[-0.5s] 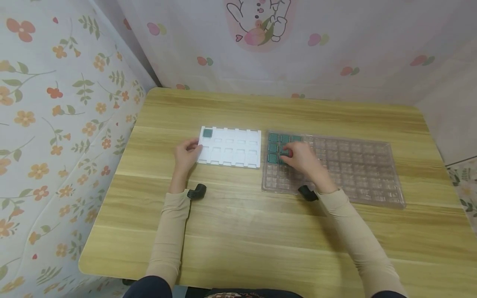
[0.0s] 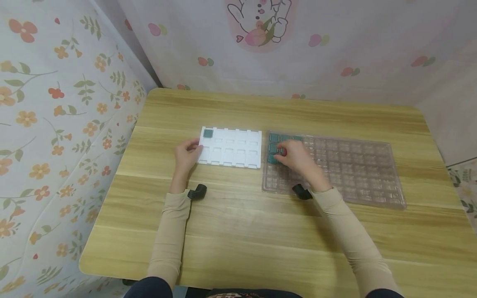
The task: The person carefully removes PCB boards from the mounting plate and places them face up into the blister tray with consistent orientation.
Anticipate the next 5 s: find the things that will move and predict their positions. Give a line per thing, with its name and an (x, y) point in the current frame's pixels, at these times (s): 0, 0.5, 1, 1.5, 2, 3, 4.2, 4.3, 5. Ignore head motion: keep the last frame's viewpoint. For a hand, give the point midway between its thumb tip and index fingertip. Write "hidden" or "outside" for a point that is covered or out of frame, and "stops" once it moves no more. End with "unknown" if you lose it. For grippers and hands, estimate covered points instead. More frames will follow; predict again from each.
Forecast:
right hand: (278, 153) (273, 151) (267, 149) (256, 147) (247, 145) (235, 141) (222, 137) (221, 136) (216, 132)

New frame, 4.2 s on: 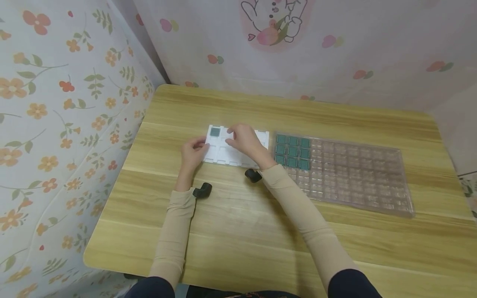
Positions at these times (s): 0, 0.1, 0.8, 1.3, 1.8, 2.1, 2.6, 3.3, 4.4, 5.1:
small green square PCB board: (215, 132) (215, 132) (215, 132) (215, 132) (215, 132) (214, 132) (214, 131) (214, 131) (226, 132) (234, 133)
right hand: (229, 136) (229, 136) (224, 131) (219, 131) (217, 131) (218, 130) (218, 132) (217, 131) (229, 132) (237, 134)

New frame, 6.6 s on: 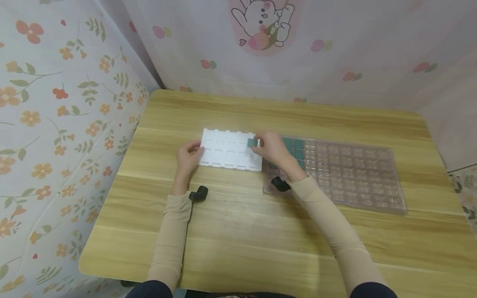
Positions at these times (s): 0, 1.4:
small green square PCB board: (252, 142) (283, 163)
right hand: (255, 144) (284, 165)

